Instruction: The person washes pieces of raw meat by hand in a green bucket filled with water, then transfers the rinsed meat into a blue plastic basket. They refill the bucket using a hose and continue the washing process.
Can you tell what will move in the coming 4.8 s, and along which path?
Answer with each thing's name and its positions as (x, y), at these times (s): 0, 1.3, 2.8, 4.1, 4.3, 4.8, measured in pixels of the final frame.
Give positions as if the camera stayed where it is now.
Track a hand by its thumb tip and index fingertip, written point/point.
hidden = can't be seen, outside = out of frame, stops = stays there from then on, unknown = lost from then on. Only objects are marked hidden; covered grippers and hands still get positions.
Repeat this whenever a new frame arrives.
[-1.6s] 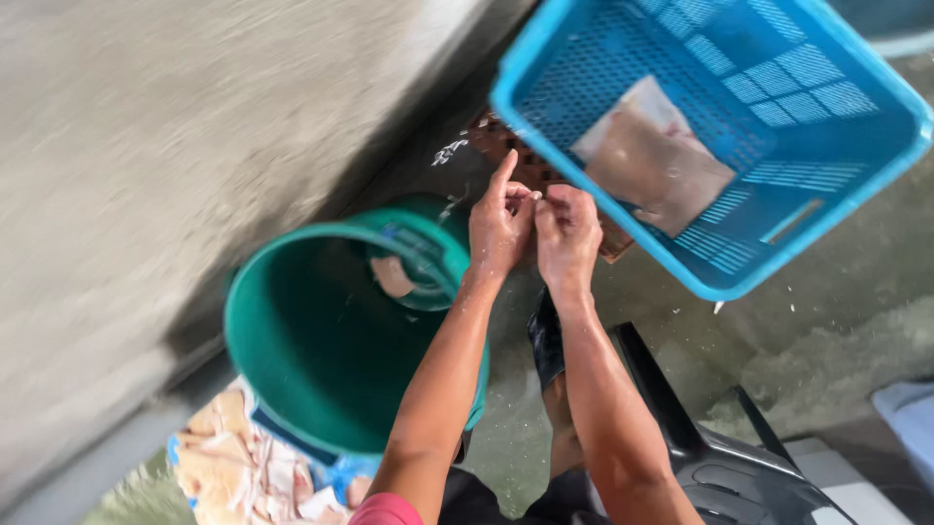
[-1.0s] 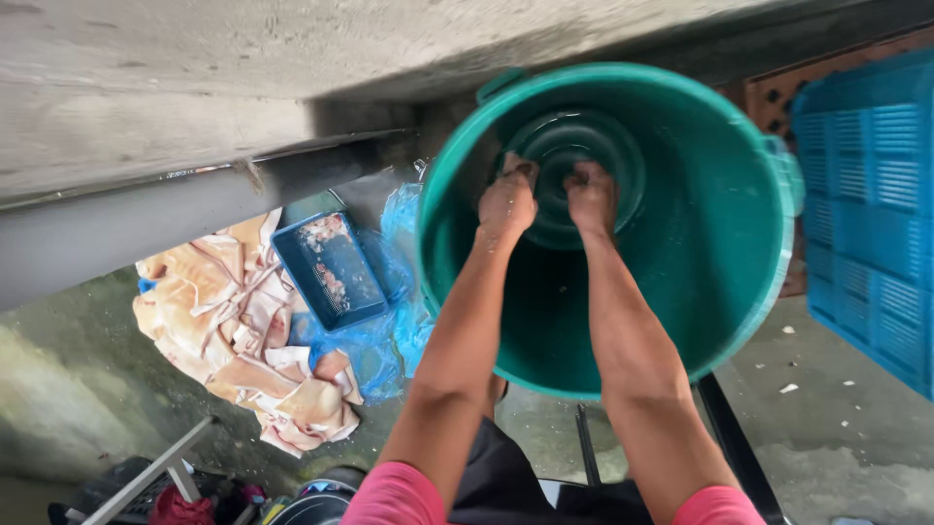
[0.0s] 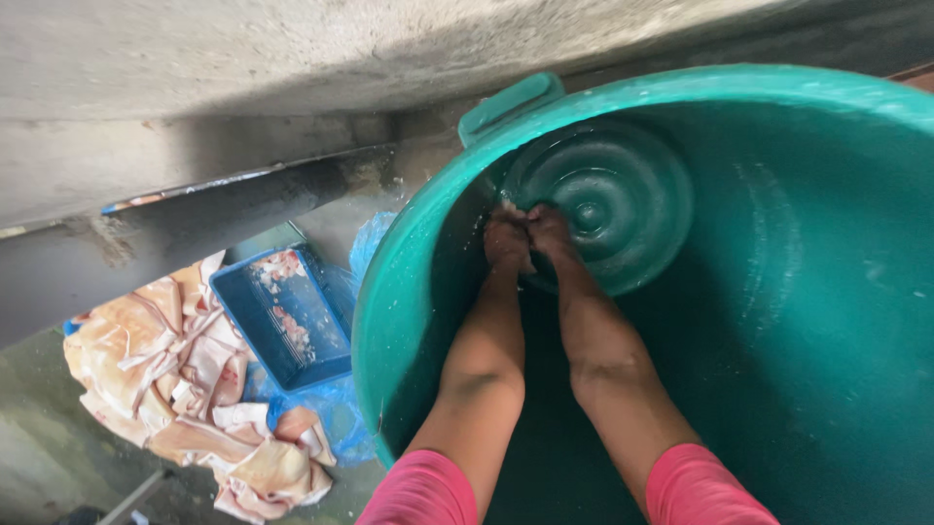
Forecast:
small pale piece of pork skin: (511, 211) outside hidden hidden hidden hidden
left hand: (528, 220)/(511, 204) outside unknown
right hand: (507, 208)/(516, 206) outside unknown

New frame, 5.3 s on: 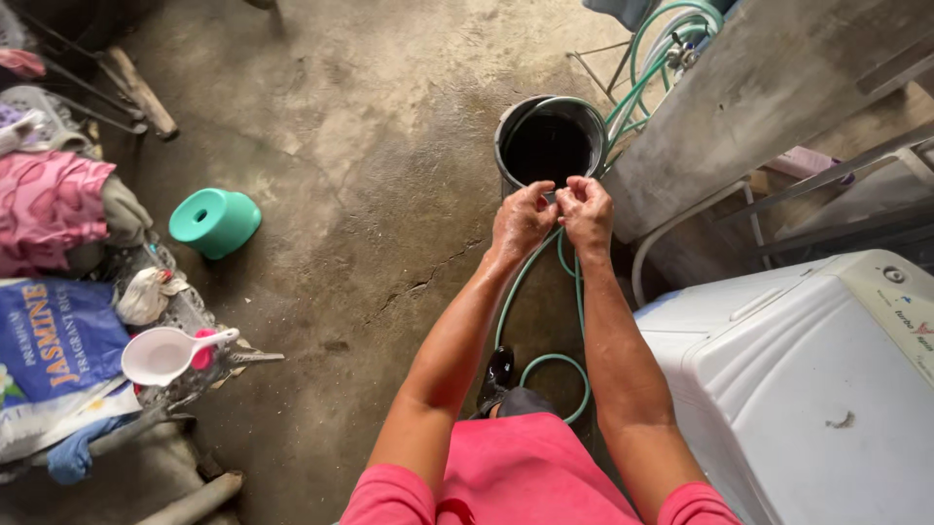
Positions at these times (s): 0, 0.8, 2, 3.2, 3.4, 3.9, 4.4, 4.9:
light green garden hose: (562, 248) (562, 248) (562, 248) (577, 117) (593, 124) (639, 168) (634, 332) outside
left hand: (560, 199)/(551, 178) (582, 57)/(584, 43) (667, 65)/(677, 54) (567, 104)/(567, 105) (580, 111)/(578, 114) (622, 154)/(652, 133) (641, 307)/(650, 304) outside
right hand: (560, 188)/(567, 181) (589, 59)/(606, 52) (670, 58)/(676, 52) (571, 114)/(567, 118) (582, 117)/(578, 123) (624, 164)/(634, 170) (639, 316)/(643, 317) outside

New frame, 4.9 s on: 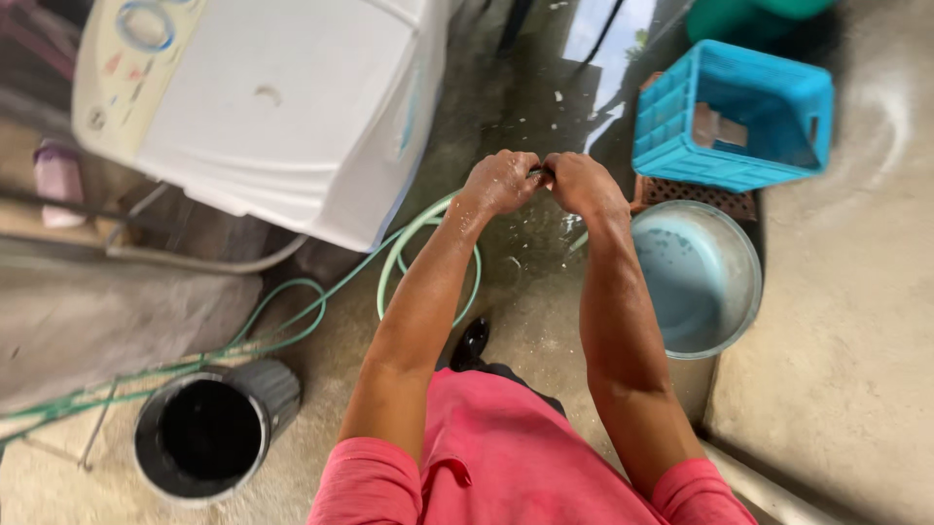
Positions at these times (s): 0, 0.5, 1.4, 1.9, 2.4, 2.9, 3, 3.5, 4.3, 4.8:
light green garden hose: (540, 174) (696, 73) outside outside outside outside outside outside outside outside
left hand: (550, 181)/(534, 177) (686, 81)/(675, 85) outside outside outside outside outside outside outside outside
right hand: (553, 179)/(547, 175) (683, 83)/(685, 72) outside outside outside outside outside outside outside outside/(831, 5)

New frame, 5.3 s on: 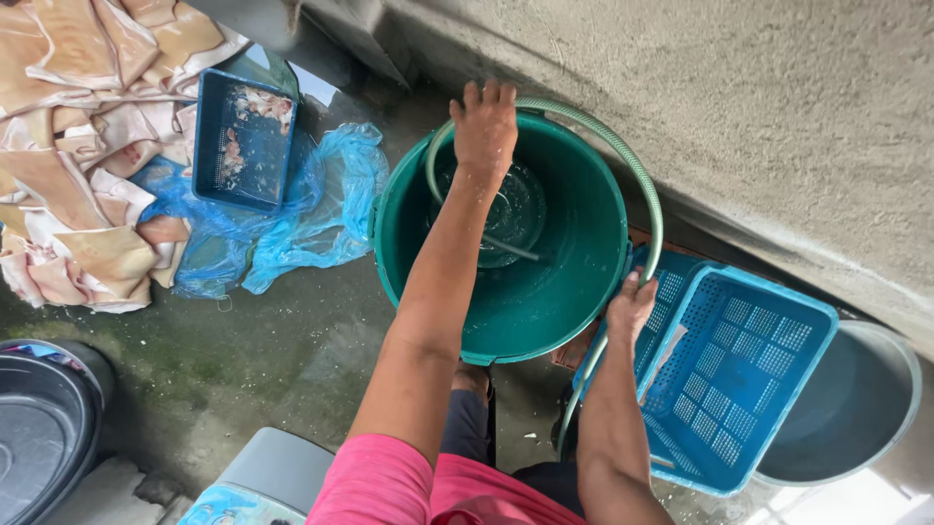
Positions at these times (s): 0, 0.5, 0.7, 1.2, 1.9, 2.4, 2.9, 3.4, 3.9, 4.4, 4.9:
light green garden hose: (584, 120) (552, 137) (542, 109) (510, 97) (506, 90) (556, 149) (560, 126) (450, 98) (459, 101) (420, 136) (420, 136)
left hand: (507, 111)/(508, 91) (527, 153)/(521, 121) (517, 137)/(503, 106) (478, 109)/(463, 109) (481, 110)/(469, 102) (518, 127)/(510, 103) (521, 131)/(521, 117) (430, 136)/(418, 128) (447, 126)/(438, 114) (494, 165)/(490, 155) (560, 312)/(548, 281)
right hand: (635, 273)/(639, 275) (613, 173)/(630, 150) (587, 127)/(599, 101) (604, 196)/(615, 194) (595, 185)/(613, 183) (596, 185)/(625, 168) (605, 126)/(596, 138) (602, 165)/(610, 152) (605, 168)/(625, 149) (565, 173)/(581, 154) (562, 279)/(589, 241)

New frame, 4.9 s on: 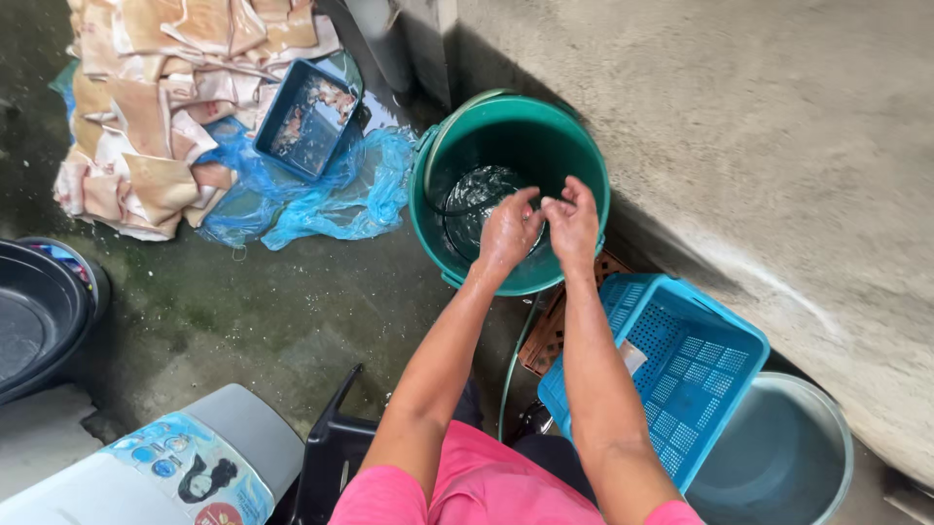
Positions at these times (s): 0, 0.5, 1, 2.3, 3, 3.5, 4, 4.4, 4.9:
left hand: (540, 213)/(536, 190) (675, 343)/(685, 319) outside outside outside outside outside outside outside
right hand: (545, 205)/(568, 184) (667, 321)/(686, 308) outside outside outside outside outside outside outside

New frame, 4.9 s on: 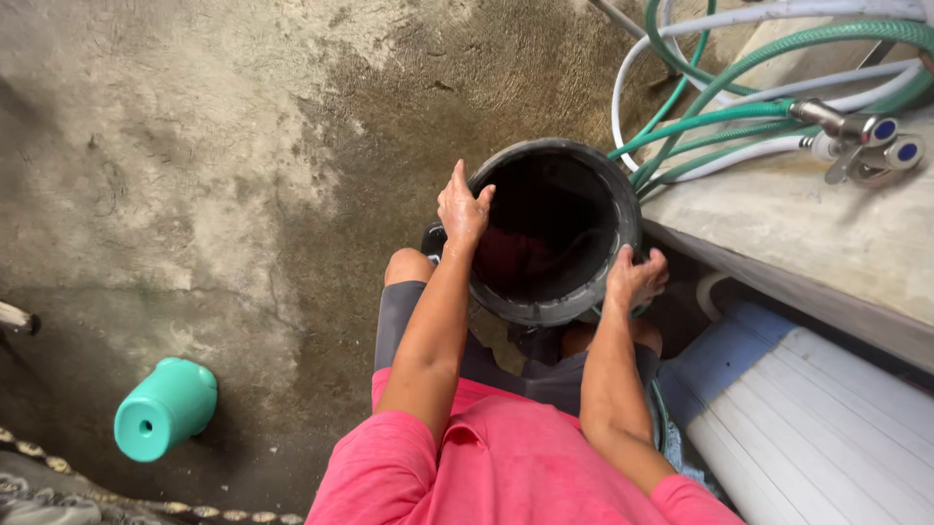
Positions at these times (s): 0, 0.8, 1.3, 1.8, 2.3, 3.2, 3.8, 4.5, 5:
black plastic bucket: (546, 232) (534, 270) (568, 428) outside outside outside outside outside outside
left hand: (492, 187)/(458, 162) (475, 212)/(457, 224) (625, 360)/(560, 302) outside outside outside outside outside outside
right hand: (624, 249)/(649, 255) (642, 290)/(631, 288) outside/(642, 520) outside outside outside outside outside outside

